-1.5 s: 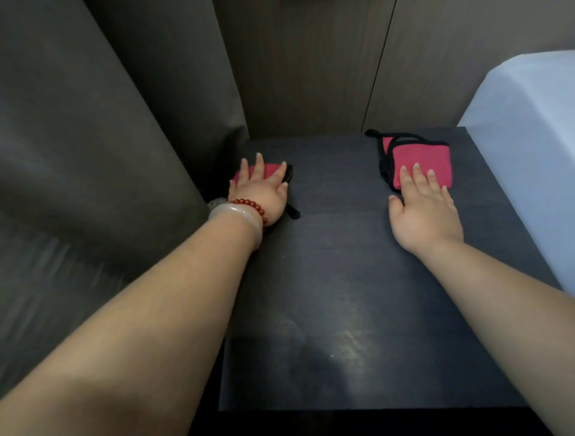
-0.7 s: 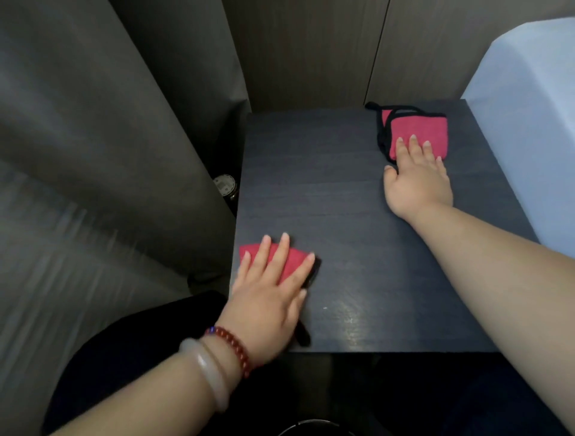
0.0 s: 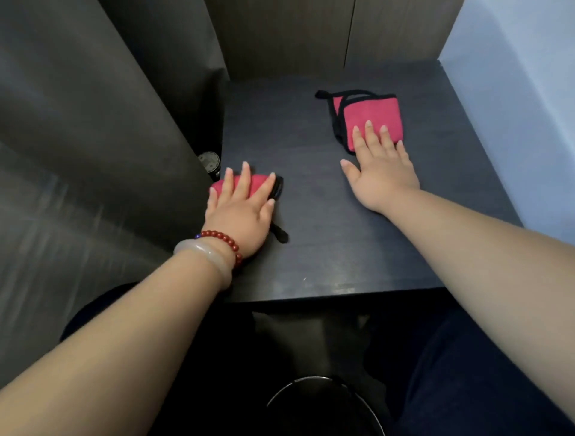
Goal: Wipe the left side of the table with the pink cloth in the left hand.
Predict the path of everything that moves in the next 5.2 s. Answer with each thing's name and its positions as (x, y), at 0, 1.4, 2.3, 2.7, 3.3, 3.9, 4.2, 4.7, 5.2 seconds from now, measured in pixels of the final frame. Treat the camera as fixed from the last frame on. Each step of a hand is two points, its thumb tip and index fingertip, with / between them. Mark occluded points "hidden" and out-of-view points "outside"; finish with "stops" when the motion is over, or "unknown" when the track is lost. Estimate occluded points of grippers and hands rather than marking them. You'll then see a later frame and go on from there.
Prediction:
pink cloth with black trim: (245, 195) (308, 273) (322, 264) (295, 253) (302, 266) (270, 193) (282, 236) (306, 281) (297, 266)
left hand: (272, 199)/(274, 173) (336, 293)/(348, 255) (356, 271)/(355, 224) (318, 267)/(308, 217) (334, 286)/(334, 245) (300, 191)/(295, 160) (319, 247)/(315, 205) (338, 318)/(349, 275) (337, 296)/(339, 253)
right hand: (346, 158)/(358, 126) (348, 172)/(361, 137) (349, 173)/(361, 138) (348, 172)/(361, 138) (348, 172)/(361, 136) (351, 172)/(360, 137) (349, 172)/(360, 137) (355, 165)/(358, 138) (353, 167)/(359, 138)

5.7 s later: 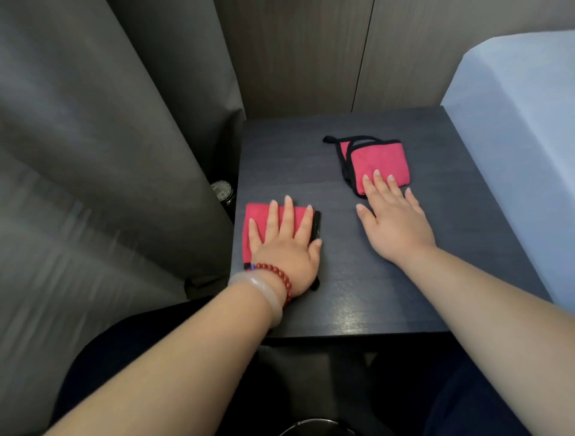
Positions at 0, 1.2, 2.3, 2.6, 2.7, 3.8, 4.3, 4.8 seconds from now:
pink cloth with black trim: (281, 236) (289, 143) stops
pink cloth with black trim and grey underside: (376, 165) (376, 165) (404, 154) (439, 149) (401, 149) (431, 119) (425, 117) (409, 137)
left hand: (318, 238)/(309, 205) (316, 142)/(312, 122) (334, 176)/(326, 144) (336, 167)/(325, 137) (336, 167)/(324, 137) stops
right hand: (362, 204)/(368, 174) (360, 201)/(367, 169) (388, 165)/(389, 145) (435, 161)/(435, 141) (397, 166)/(392, 147) (416, 122)/(422, 109) (404, 121)/(414, 107) (389, 141)/(398, 124)

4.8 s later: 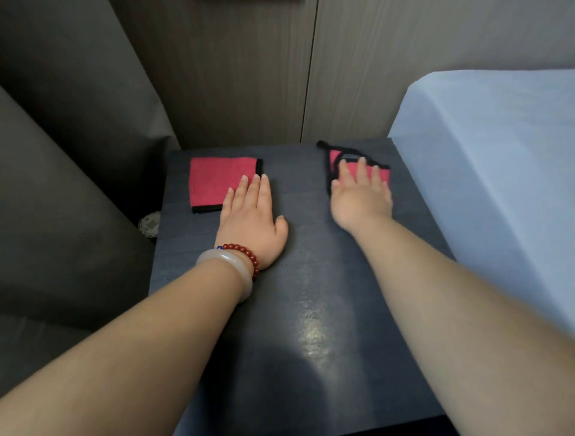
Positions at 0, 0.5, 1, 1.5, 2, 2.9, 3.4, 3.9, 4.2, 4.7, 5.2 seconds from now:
pink cloth with black trim and grey underside: (358, 175) (369, 209) (324, 236) (344, 258) (401, 275) (426, 329) (448, 331) (445, 308) (318, 350) (302, 292) (301, 242)
left hand: (279, 214)/(261, 173) (280, 241)/(262, 208) (268, 245)/(261, 209) (268, 273)/(258, 236) (267, 276)/(259, 240) (276, 310)/(262, 266) (275, 310)/(261, 267) (262, 306)/(257, 268) (231, 254)/(224, 219) (241, 215)/(234, 185) (241, 214)/(236, 185)
right hand: (338, 180)/(346, 160) (344, 215)/(353, 190) (302, 245)/(305, 214) (328, 271)/(332, 236) (378, 289)/(383, 254) (399, 342)/(408, 297) (413, 341)/(426, 299) (413, 310)/(430, 277) (290, 364)/(300, 311) (277, 306)/(286, 263) (276, 251)/(285, 216)

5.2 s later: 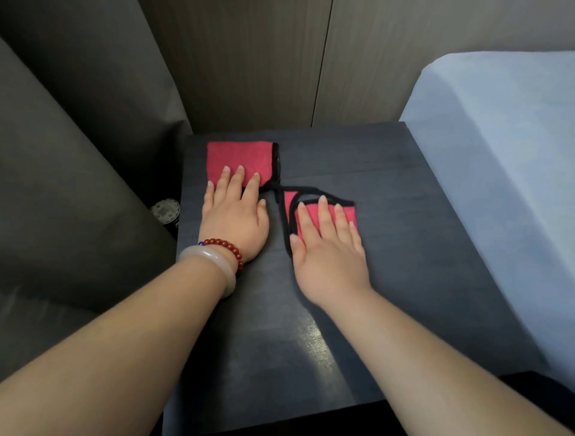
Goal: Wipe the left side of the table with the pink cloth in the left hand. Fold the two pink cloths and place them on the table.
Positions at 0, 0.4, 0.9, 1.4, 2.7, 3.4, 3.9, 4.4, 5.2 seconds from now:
pink cloth with black trim: (242, 165) (241, 166) (239, 165) (239, 165) (254, 158) (253, 159) (253, 159) (253, 152) (359, 149)
pink cloth with black trim and grey underside: (322, 223) (311, 181) (294, 147) (362, 164) (335, 275) (319, 285) (279, 274) (245, 249) (245, 249)
left hand: (260, 197)/(254, 168) (259, 196)/(255, 168) (258, 196)/(253, 169) (257, 197)/(254, 170) (288, 168)/(281, 147) (288, 256)/(287, 222) (300, 272)/(290, 228) (264, 242)/(252, 202) (264, 242)/(252, 204)
right hand: (297, 232)/(305, 198) (288, 191)/(297, 164) (283, 151)/(284, 131) (341, 168)/(349, 149) (314, 309)/(317, 266) (354, 279)/(359, 240) (316, 211)/(319, 175) (261, 162)/(256, 146) (343, 154)/(342, 136)

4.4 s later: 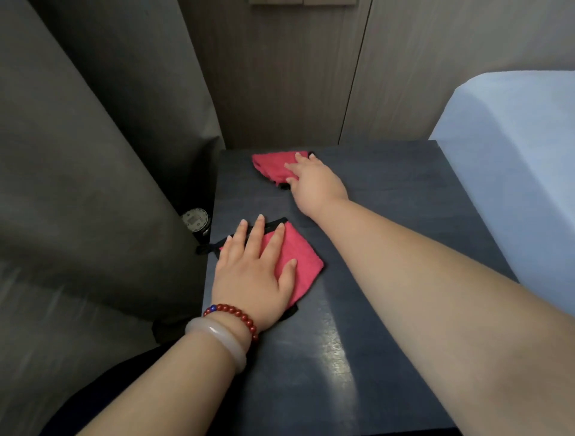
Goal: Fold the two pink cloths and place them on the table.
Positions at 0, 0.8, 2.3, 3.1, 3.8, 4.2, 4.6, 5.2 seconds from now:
pink cloth with black trim: (284, 168) (389, 168) (399, 170) stops
pink cloth with black trim and grey underside: (274, 263) (274, 263) (317, 187) (246, 184) (331, 273) (354, 328) (267, 281) (299, 325)
left hand: (293, 257)/(282, 217) (293, 257)/(282, 218) (346, 190)/(330, 162) (266, 183)/(244, 161) (361, 287)/(352, 244) (394, 353)/(380, 296) (302, 279)/(277, 241) (340, 337)/(320, 286)
right hand: (291, 178)/(286, 162) (372, 172)/(372, 154) (375, 223)/(389, 195) (382, 222)/(390, 195) (401, 225)/(393, 202) (400, 225)/(391, 202) (399, 224)/(390, 202) (392, 227)/(392, 202)

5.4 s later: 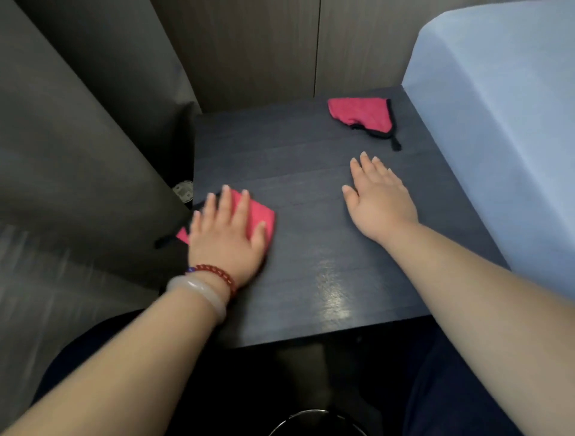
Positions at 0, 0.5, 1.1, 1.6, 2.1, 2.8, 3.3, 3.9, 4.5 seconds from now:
pink cloth with black trim and grey underside: (232, 227) (222, 255) (231, 272) (223, 282) (252, 235) (308, 233) (273, 229) (269, 230) (274, 231)
left hand: (260, 224)/(244, 193) (249, 247)/(231, 215) (259, 260)/(237, 227) (250, 269)/(228, 237) (282, 223)/(259, 194) (344, 235)/(326, 198) (306, 218)/(282, 189) (302, 219)/(277, 189) (243, 234)/(238, 203)
right hand: (347, 185)/(356, 158) (358, 217)/(356, 188) (368, 219)/(364, 193) (376, 217)/(364, 194) (379, 214)/(365, 197) (378, 210)/(367, 192) (379, 207)/(368, 192) (372, 215)/(365, 192) (289, 262)/(286, 246)

